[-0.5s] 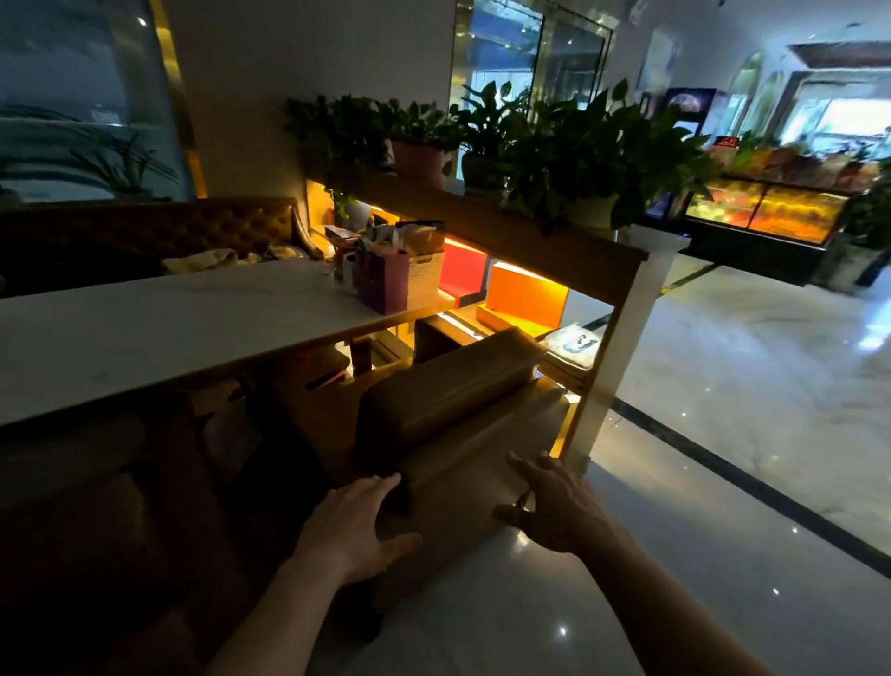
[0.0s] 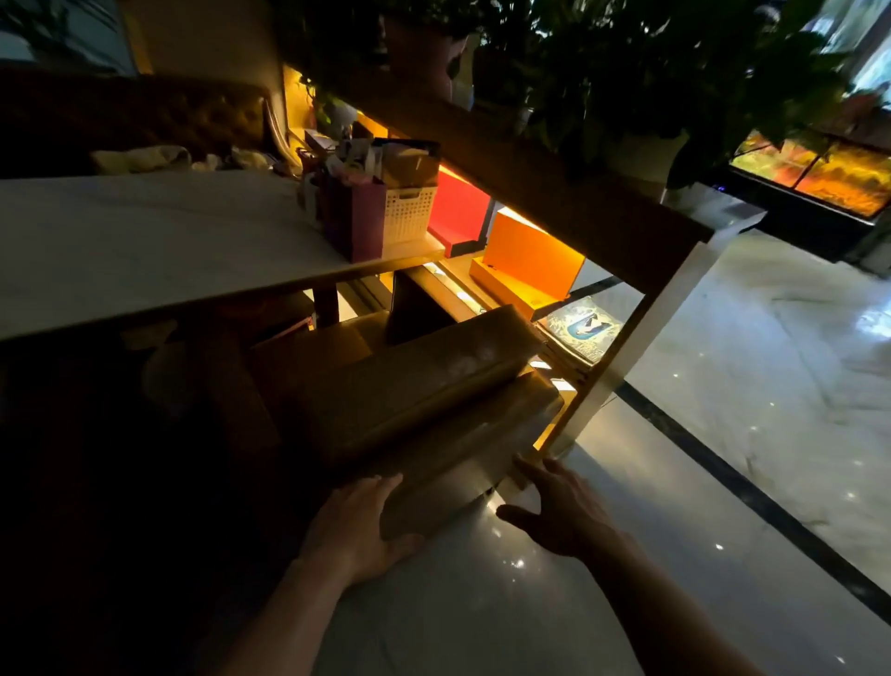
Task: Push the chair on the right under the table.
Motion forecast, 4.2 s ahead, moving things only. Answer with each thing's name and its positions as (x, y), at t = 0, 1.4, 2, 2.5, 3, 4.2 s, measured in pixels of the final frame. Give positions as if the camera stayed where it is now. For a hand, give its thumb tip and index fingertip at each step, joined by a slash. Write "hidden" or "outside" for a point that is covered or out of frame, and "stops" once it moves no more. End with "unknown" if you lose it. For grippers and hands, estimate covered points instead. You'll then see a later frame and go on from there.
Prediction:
brown leather armchair: (415, 397) (411, 400) (422, 452) (415, 448) (381, 397) (376, 405)
left hand: (425, 534)/(399, 466) (415, 494)/(379, 474) (428, 592)/(387, 566) (408, 576)/(370, 551) (363, 507)/(329, 482) (335, 570)/(299, 534)
right hand: (497, 508)/(513, 450) (467, 462)/(471, 419) (491, 541)/(483, 490) (467, 533)/(468, 485) (426, 469)/(426, 426) (428, 494)/(430, 446)

